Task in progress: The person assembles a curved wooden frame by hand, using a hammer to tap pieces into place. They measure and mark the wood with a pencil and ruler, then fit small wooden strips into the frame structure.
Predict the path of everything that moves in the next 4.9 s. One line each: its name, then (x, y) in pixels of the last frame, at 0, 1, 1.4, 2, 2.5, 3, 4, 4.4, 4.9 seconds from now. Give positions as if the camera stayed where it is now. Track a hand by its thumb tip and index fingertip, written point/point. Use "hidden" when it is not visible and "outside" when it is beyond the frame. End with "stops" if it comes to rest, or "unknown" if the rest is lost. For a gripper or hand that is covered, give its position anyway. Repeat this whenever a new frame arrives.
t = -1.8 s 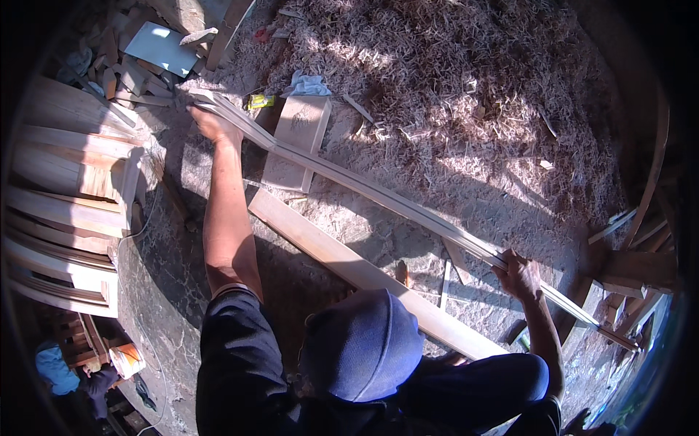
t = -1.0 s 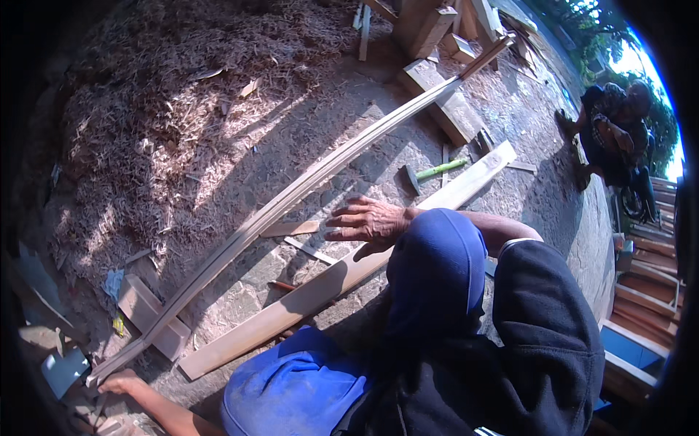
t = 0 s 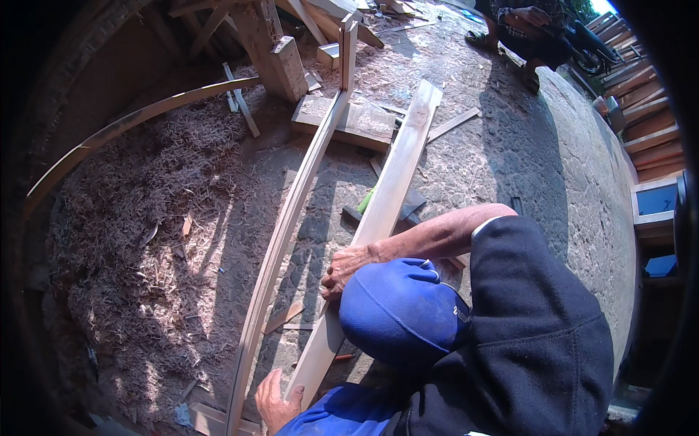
U-shaped grooved wooden frame: (280, 238) (281, 222) (282, 217) (290, 207) (294, 203) stops
long wide wooden plank: (358, 253) (196, 154) (190, 158) (184, 160) (187, 154) (194, 152) (196, 156) (201, 171) (181, 332)
left hand: (289, 390)/(270, 382) (177, 390)/(157, 386) (166, 380)/(137, 373) (160, 383)/(138, 375) (164, 376)/(139, 367) (163, 369)/(138, 365) (173, 382)/(137, 378) (184, 383)/(152, 383) (194, 362)/(157, 365)
right hand: (339, 292)/(333, 286) (329, 57)/(365, 29) (319, 54)/(341, 31) (320, 53)/(341, 32) (318, 53)/(340, 31) (317, 53)/(339, 32) (326, 54)/(343, 31) outside (215, 219)/(173, 212)

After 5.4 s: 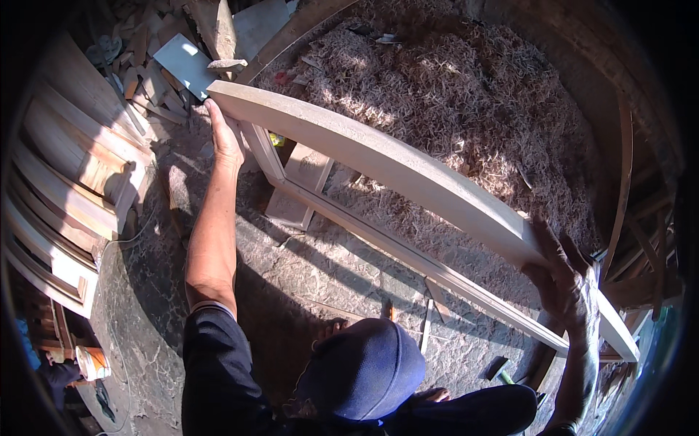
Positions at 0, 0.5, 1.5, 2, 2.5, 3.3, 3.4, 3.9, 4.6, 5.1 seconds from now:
U-shaped grooved wooden frame: (399, 247) (390, 245) (372, 235) (379, 235) (375, 233) (427, 248) stops
long wide wooden plank: (404, 169) (419, 118) (417, 89) (419, 82) (422, 91) (414, 177) (435, 188) (573, 280) (592, 305) (590, 307)
hatchet with wooden handle: (476, 412) (476, 412) (476, 412) (476, 412) (476, 412) (476, 412) (476, 412) (476, 412) (607, 398) (639, 361)
left hand: (200, 103)/(221, 93) (251, 71)/(255, 66) (271, 56)/(279, 46) (279, 54)/(285, 49) (274, 59)/(283, 54) (337, 92)/(327, 94) (331, 92)/(324, 98) (479, 243)/(503, 218) (531, 280)/(543, 261) (532, 285)/(542, 265)
right hand: (525, 266)/(539, 211) (551, 214)/(553, 177) (584, 199)/(586, 202) (581, 197)/(584, 189) (583, 205)/(585, 184) (525, 256)/(540, 213) (524, 258)/(539, 216) (521, 391)/(525, 390) (591, 397)/(600, 397) (624, 381)/(636, 370)

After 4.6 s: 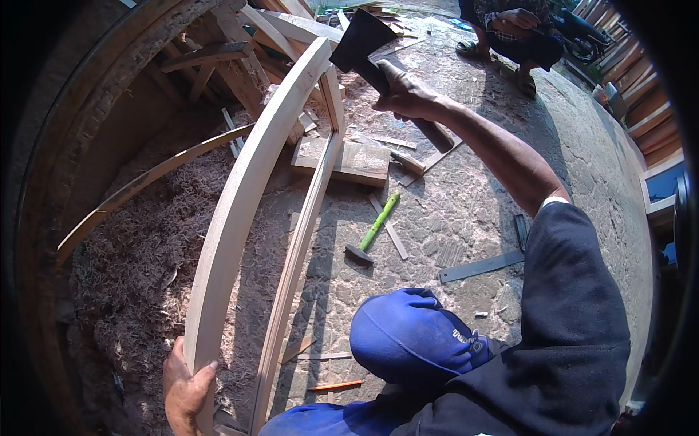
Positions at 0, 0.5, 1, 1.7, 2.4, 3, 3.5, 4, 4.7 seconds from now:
U-shaped grooved wooden frame: (295, 256) (295, 256) (295, 256) (295, 256) (295, 256) (295, 256) (210, 412) (280, 279) (272, 255)
long wide wooden plank: (235, 207) (238, 210) (233, 213) (207, 379) (206, 410) (207, 410) (210, 307) (194, 224) (167, 196)
hatchet with wooden handle: (377, 71) (322, 35) (331, 42) (138, 415) outside outside (220, 372) (378, 275) (432, 277)
left hand: (215, 366)/(199, 345) (217, 366)/(202, 347) (218, 362)/(199, 342) (189, 435)/outside (188, 433)/outside (184, 434)/outside (195, 424)/(167, 424) (174, 385)/(145, 375) (145, 362)/(122, 346)
right hand: (377, 104)/(378, 82) (352, 49)/(338, 31) (339, 67)/(338, 47) (159, 385)/(136, 365) outside outside (286, 327)/(279, 292) (395, 291)/(401, 278) (438, 296)/(444, 284)

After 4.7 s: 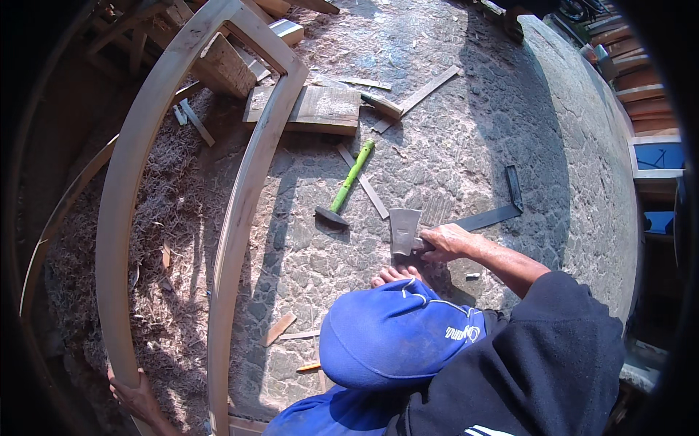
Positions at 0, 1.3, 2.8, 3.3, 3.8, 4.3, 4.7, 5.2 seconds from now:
U-shaped grooved wooden frame: (235, 229) (228, 250) (233, 224) stops
long wide wooden plank: (118, 185) (111, 232) (112, 245) stops
thin wooden strip: (364, 181) (361, 183) (161, 250) (170, 241) (172, 248) (175, 257) (265, 278) (296, 270)
thin wooden strip: (364, 82) (364, 82) (364, 82) (364, 82) (364, 82) (364, 82) (349, 81) (363, 123)
left hand: (134, 377)/(108, 369) (217, 318)/(201, 299) (167, 250)/(172, 246) (180, 246)/(186, 245) (181, 255)/(180, 243) (185, 263)/(189, 259) (269, 294)/(266, 289) (287, 292)/(280, 271)
right hand: (425, 258)/(430, 242) (373, 208)/(382, 193) (339, 273)/(328, 263) (336, 272)/(328, 263) (333, 282)/(324, 270) (347, 98)/(344, 94) (391, 93)/(387, 89) (413, 153)/(401, 139)

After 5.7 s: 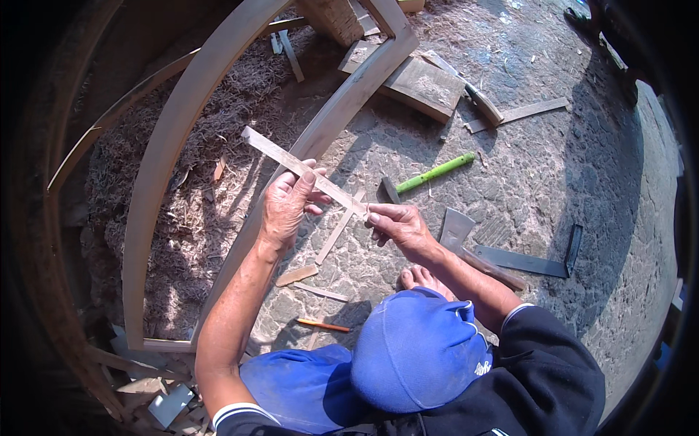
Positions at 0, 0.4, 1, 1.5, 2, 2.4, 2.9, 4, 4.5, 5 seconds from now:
thin wooden strip: (306, 173) (274, 183) (209, 161) (213, 158) (217, 161) (218, 162) (216, 167) (211, 171) (211, 172) (213, 181)
left hand: (308, 173)/(316, 165) (268, 180)/(286, 178) (212, 159)/(223, 156) (214, 158)/(225, 160) (217, 159)/(228, 160) (222, 161)/(230, 158) (222, 167)/(230, 167) (230, 181)/(236, 183) (231, 182)/(236, 183) (237, 194)/(242, 199)
right hand: (372, 218)/(362, 209) (332, 220)/(328, 209) (366, 218)/(377, 220) (366, 217)/(377, 220) (366, 219)/(375, 221) (366, 220)/(375, 221) (361, 223)/(375, 225) (354, 227)/(365, 228) stops

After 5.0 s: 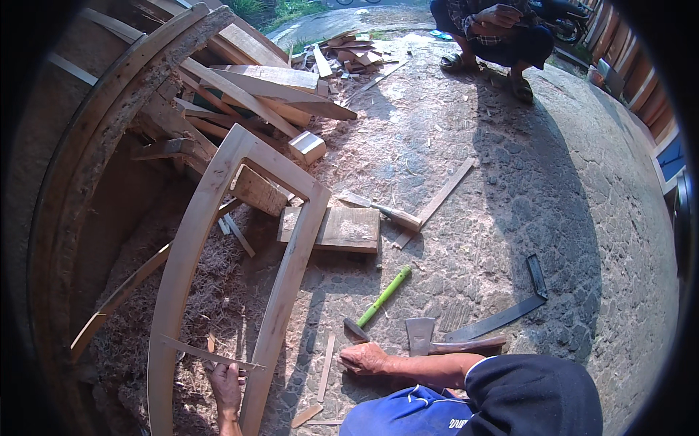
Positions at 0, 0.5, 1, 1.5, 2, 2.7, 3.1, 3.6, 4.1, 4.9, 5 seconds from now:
thin wooden strip: (210, 355) (249, 417) (291, 399) (217, 385) (231, 388) (192, 343) (202, 346) (203, 342) (204, 338) stops
left hand: (232, 363)/(238, 366) (275, 432)/outside (318, 410)/(324, 414) (247, 394)/(253, 392) (270, 413)/(260, 401) (181, 378)/(183, 366) (153, 359)/(143, 350) (158, 340)/(154, 330) (159, 340)/(153, 326) (152, 337)/(151, 330) (153, 337)/(151, 330)
right hand: (341, 363)/(350, 360) (348, 363)/(354, 358) (349, 350)/(355, 348) (220, 397)/(227, 396) (229, 394)/(238, 390) (192, 352)/(196, 348) (204, 351)/(210, 350) (203, 346)/(207, 345) (203, 344)/(206, 341) (227, 356)/(226, 346) (226, 356)/(228, 347)

